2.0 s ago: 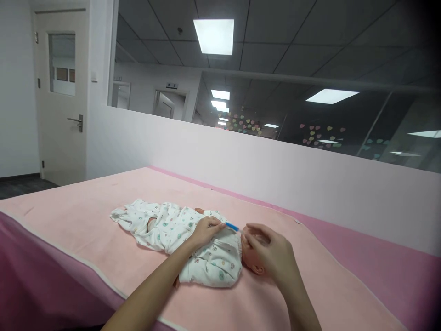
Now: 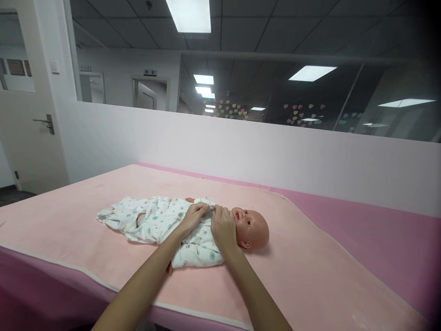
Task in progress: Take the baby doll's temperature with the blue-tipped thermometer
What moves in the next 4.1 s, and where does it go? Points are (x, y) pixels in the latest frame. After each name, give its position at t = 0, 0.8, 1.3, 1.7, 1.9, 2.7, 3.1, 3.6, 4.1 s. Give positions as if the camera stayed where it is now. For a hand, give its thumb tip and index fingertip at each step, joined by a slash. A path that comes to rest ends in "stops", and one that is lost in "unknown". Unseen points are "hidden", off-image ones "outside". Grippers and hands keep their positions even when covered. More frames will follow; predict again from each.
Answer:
right hand: (216, 213)/(214, 213) (217, 209)/(216, 213) (217, 209)/(216, 211) (218, 210)/(217, 212) (221, 213)/(217, 214) (222, 216)/(218, 218) (216, 196)/(214, 190) (203, 208)/(204, 209) (198, 208)/(201, 204)

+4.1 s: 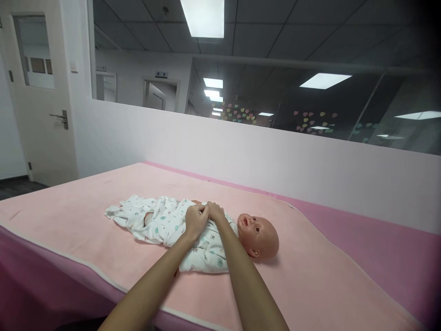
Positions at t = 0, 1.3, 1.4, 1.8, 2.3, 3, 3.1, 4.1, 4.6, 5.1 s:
left hand: (207, 205)/(206, 219) (205, 202)/(205, 202) (205, 202)/(203, 207) (206, 206)/(199, 212) stops

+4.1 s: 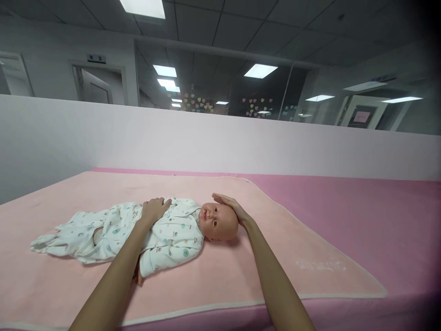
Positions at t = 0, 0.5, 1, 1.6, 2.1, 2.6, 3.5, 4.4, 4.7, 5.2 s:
left hand: (170, 200)/(165, 209) (170, 200)/(164, 209) (170, 200)/(165, 209) (170, 200)/(165, 209) (171, 202)/(166, 209) (180, 205)/(179, 202) (181, 201)/(183, 208) stops
right hand: (221, 198)/(214, 196) (220, 201)/(212, 202) (221, 198)/(217, 190) (220, 201)/(213, 204) (220, 201)/(214, 204) (233, 195)/(229, 195) (188, 218)/(177, 215) (183, 213)/(181, 209) (182, 213)/(179, 209) (192, 207)/(184, 204)

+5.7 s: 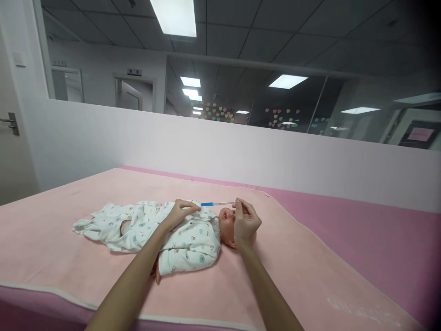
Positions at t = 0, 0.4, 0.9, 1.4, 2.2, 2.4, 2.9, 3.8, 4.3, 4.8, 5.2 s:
blue-tipped thermometer: (218, 203) (208, 205) (200, 203) (196, 204) (199, 207) (200, 208) (201, 207) (209, 208) (256, 275) (242, 271) (239, 259)
left hand: (198, 207)/(200, 211) (191, 202)/(191, 196) (184, 196)/(182, 192) (180, 193)/(179, 192) (182, 198)/(183, 196) (183, 198)/(183, 197) (185, 197)/(188, 197) (191, 205)/(195, 201) (209, 216)/(210, 216) (210, 222)/(210, 223) (210, 222)/(214, 219)
right hand: (238, 203)/(236, 201) (230, 204)/(227, 203) (220, 212)/(218, 205) (216, 217)/(209, 211) (220, 214)/(216, 210) (221, 214)/(217, 210) (222, 215)/(217, 210) (229, 208)/(226, 202) (268, 282)/(269, 275) (250, 297)/(247, 293) (232, 250)/(231, 255)

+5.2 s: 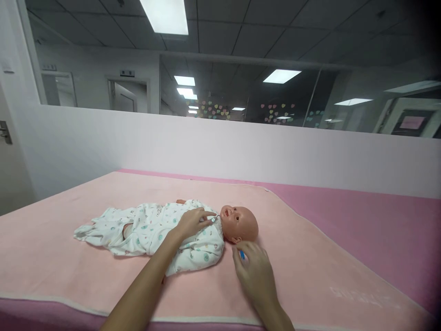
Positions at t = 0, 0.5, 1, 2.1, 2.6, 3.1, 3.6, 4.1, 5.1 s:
right hand: (235, 247)/(234, 252) (209, 227)/(203, 217) (216, 223)/(210, 213) (212, 221)/(207, 214) (212, 221)/(206, 214) (211, 222)/(205, 215) (212, 223)/(204, 213) (211, 222)/(206, 212) (214, 223)/(204, 212)

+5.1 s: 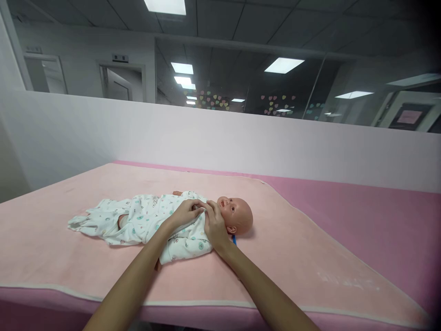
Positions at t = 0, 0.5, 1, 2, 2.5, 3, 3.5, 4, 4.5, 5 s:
left hand: (204, 208)/(206, 210) (203, 206)/(205, 208) (204, 212)/(205, 208) (192, 209)/(194, 207) (191, 217)/(193, 214) (192, 212)/(195, 206) (191, 216)/(195, 208) (190, 215)/(195, 199) stops
right hand: (210, 213)/(201, 202) (208, 215)/(199, 206) (210, 214)/(201, 204) (203, 218)/(199, 205) (195, 215)/(190, 200) (196, 218)/(194, 213) (196, 213)/(194, 213) (195, 212)/(193, 211) (197, 210)/(194, 212) (197, 211)/(196, 207)

